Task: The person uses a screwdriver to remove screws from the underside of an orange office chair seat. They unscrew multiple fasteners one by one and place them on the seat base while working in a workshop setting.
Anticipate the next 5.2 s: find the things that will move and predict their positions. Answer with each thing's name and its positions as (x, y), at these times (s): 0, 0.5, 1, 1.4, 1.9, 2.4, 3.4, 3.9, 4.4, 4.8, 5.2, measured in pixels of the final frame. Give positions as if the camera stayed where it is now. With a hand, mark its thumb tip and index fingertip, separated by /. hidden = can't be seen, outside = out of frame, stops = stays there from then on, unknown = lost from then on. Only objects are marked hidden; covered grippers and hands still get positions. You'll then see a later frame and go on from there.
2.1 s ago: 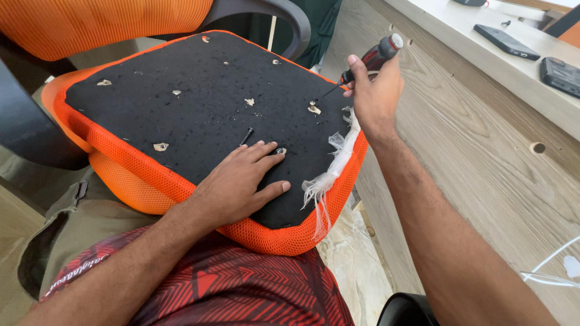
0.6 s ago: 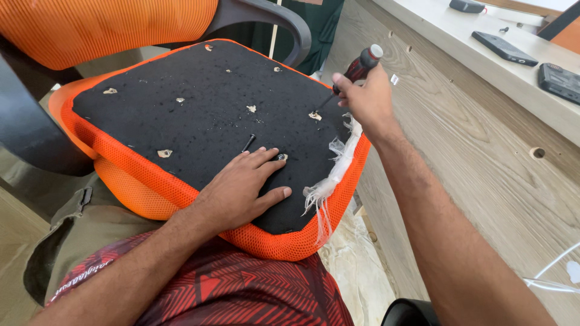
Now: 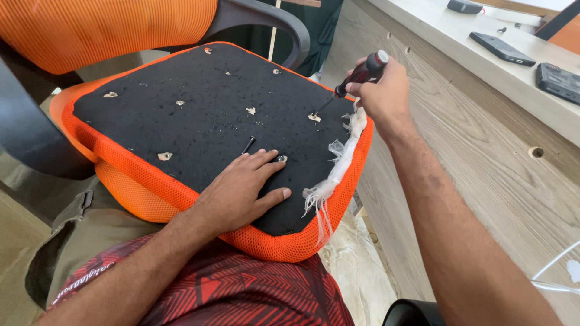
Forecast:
red and black screwdriver: (358, 77) (359, 78) (360, 79) (358, 80) (353, 87) (352, 87) (356, 92) (353, 91) (348, 93) stops
black bolt: (248, 145) (248, 145) (248, 145) (248, 145) (248, 145) (268, 162) (251, 167) stops
left hand: (286, 193)/(280, 161) (285, 192)/(280, 161) (278, 180)/(278, 165) (277, 178)/(270, 151) (242, 167)/(225, 131) (270, 183)/(270, 152) (136, 133)/(50, 82) (70, 125)/(42, 90) (63, 105)/(38, 77) (161, 183)/(157, 204) (182, 172)/(193, 180)
right hand: (349, 84)/(358, 68) (349, 75)/(361, 76) (355, 78)/(368, 65) (349, 73)/(355, 77) (343, 81)/(351, 85) (342, 82)/(352, 87) (343, 89)/(349, 95) (340, 88)/(351, 93) (332, 89)/(347, 92) stops

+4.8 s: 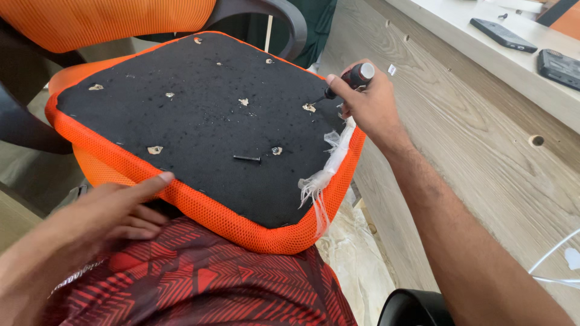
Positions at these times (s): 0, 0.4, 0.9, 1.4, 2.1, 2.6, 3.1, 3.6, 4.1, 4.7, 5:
red and black screwdriver: (346, 82) (345, 83) (323, 79) (319, 72) (311, 68) (309, 66) (311, 66) (316, 68) (316, 69) stops
orange chair seat with black underside: (211, 128) (211, 129) (184, 123) (169, 133) stops
black screw: (310, 105) (310, 105) (310, 105) (310, 105) (310, 105) (269, 126) stops
left hand: (154, 177)/(151, 199) (174, 166)/(187, 173) (100, 133)/(112, 140) (56, 142)/(67, 161) (208, 136)/(184, 116) (287, 155)/(261, 127) (280, 156)/(269, 131) (272, 155)/(270, 134) stops
right hand: (330, 80)/(343, 83) (329, 81)/(342, 83) (306, 78)/(319, 83) (303, 68)/(313, 79) (295, 77)/(313, 57) (295, 71)/(308, 54) (301, 74)/(310, 51) (312, 77)/(319, 49) (307, 72)/(314, 61) (318, 72)/(327, 47) (319, 69)/(332, 44)

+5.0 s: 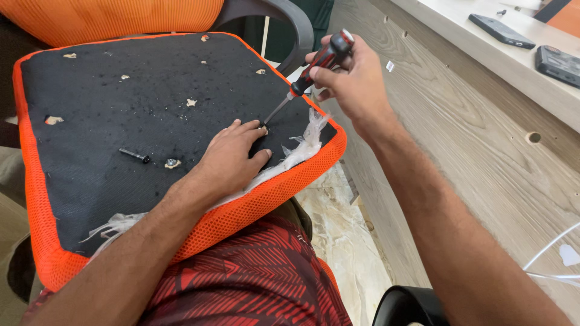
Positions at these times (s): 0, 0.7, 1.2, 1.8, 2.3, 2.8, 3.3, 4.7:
right hand: (312, 68)/(326, 42) (313, 73)/(324, 46) (315, 66)/(326, 45) (307, 67)/(321, 45) (305, 72)/(316, 50) (318, 64)/(327, 38) (313, 66)/(325, 51) (306, 62)/(317, 52)

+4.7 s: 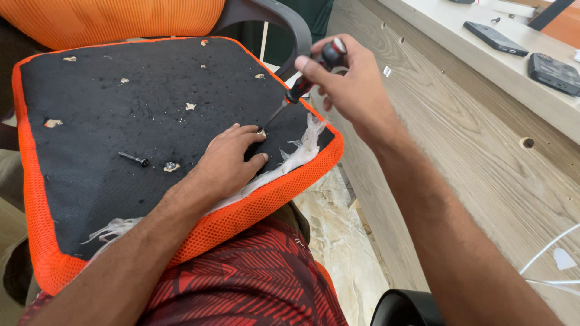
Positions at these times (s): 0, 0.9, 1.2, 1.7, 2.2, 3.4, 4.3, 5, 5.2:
right hand: (303, 66)/(314, 57) (303, 68)/(321, 58) (300, 48)/(318, 51) (303, 50)/(326, 55) (307, 59)/(331, 67) (308, 50)/(337, 78) (307, 58)/(333, 64) (308, 56)/(331, 65) (304, 61)/(324, 55)

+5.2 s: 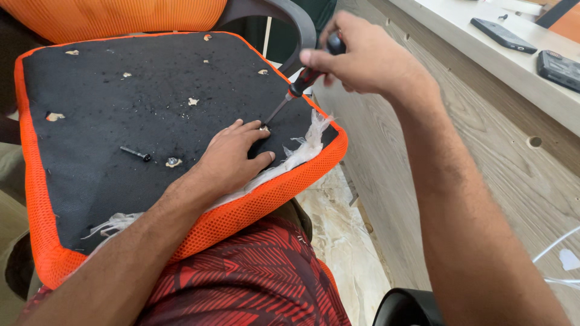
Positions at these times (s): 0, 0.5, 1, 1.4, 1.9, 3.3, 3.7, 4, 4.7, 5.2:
right hand: (311, 57)/(331, 52) (313, 66)/(318, 51) (307, 53)/(329, 59) (313, 49)/(341, 62) (310, 51)/(318, 35) (313, 46)/(342, 64) (312, 59)/(323, 56) (312, 60)/(331, 54) (309, 52)/(334, 61) (309, 40)/(326, 46)

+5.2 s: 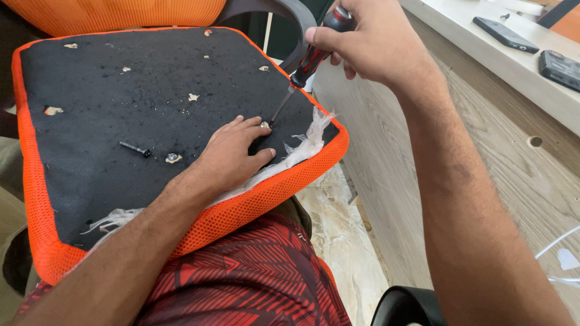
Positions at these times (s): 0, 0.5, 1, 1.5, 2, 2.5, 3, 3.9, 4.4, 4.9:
red and black screwdriver: (310, 60) (304, 62) (302, 60) (307, 55) (304, 60) (303, 60) (302, 56) (298, 61) (306, 53) (317, 49)
right hand: (312, 34)/(330, 40) (306, 40)/(327, 45) (303, 35)/(324, 40) (308, 30)/(329, 38) (307, 34)/(325, 42) (304, 33)/(323, 41) (302, 27)/(323, 33) (299, 45)/(308, 32) (311, 37)/(324, 23) (321, 30)/(338, 25)

